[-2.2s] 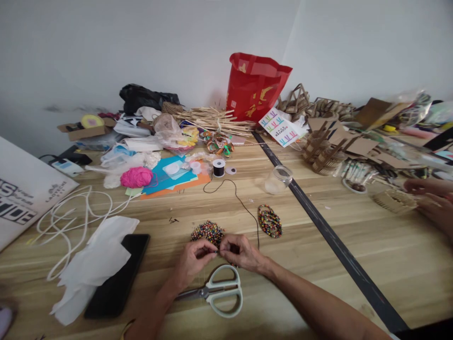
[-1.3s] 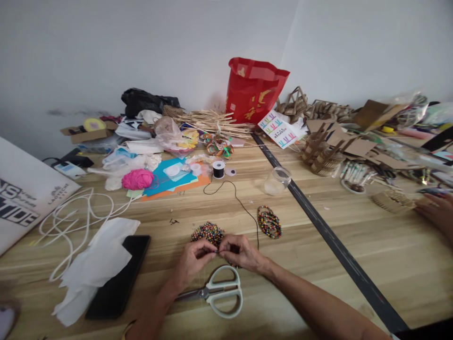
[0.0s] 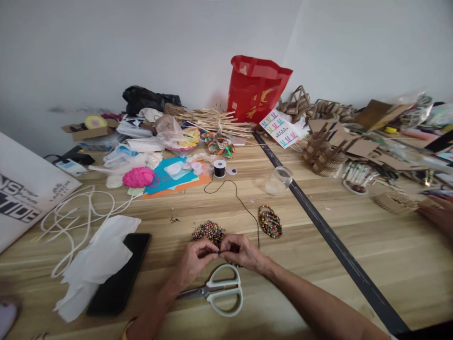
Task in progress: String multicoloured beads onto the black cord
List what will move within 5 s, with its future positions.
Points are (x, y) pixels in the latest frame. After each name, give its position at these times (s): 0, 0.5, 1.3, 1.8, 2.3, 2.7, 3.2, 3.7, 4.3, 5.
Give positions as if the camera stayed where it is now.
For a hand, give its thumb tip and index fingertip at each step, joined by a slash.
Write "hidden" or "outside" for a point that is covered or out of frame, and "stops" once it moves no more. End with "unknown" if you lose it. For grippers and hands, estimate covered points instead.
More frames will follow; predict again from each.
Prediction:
black cord with strung beads: (257, 221) (257, 222) (249, 220) (248, 222) (249, 217) (249, 217) (249, 217) (249, 219) (250, 220) (248, 215)
left hand: (218, 256)/(219, 254) (218, 256)/(218, 258) (212, 255)/(211, 259) (210, 252)/(211, 256) (210, 252)/(210, 257) (210, 253)/(211, 257) (214, 250)/(214, 255) (214, 251)/(212, 258) (213, 251)/(212, 258) (208, 245)/(209, 250)
right hand: (219, 257)/(222, 256) (218, 260)/(220, 256) (251, 246)/(246, 244) (212, 258)/(213, 254) (217, 254)/(214, 256) (217, 254)/(213, 256) (217, 254)/(213, 256) (214, 255)/(214, 257) (216, 255)/(216, 258) (225, 234)/(227, 239)

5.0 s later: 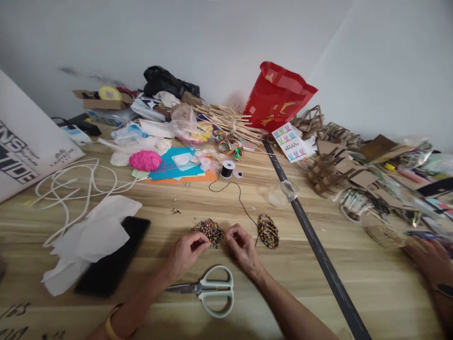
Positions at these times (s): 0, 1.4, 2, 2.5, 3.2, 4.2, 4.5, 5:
left hand: (209, 244)/(208, 248) (213, 244)/(216, 249) (213, 242)/(216, 247) (217, 252)/(215, 249) stops
right hand: (228, 236)/(228, 241) (228, 234)/(228, 237) (228, 234)/(228, 238) (223, 243)/(225, 246) (222, 253)/(221, 255) (221, 256)/(221, 255) (221, 255)/(220, 255) (219, 253)/(220, 254)

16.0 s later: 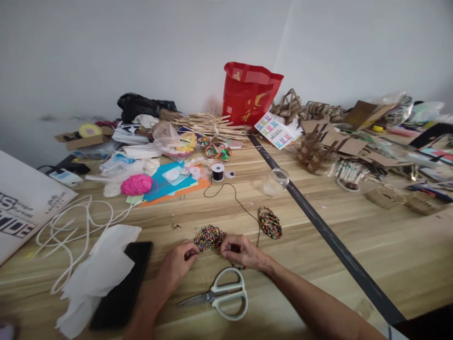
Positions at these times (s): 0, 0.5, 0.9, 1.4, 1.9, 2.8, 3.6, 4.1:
left hand: (195, 255)/(199, 257) (199, 249)/(202, 252) (200, 248)/(203, 251) (198, 247)/(202, 249) (199, 247)/(203, 251) (198, 252)/(203, 256) (220, 257)/(217, 265) (213, 254)/(213, 262)
right hand: (221, 255)/(224, 257) (221, 253)/(223, 256) (223, 250)/(226, 250) (236, 237)/(234, 235) (238, 244)/(238, 243) (225, 247)/(227, 246) (217, 258)/(220, 261) (224, 246)/(224, 250)

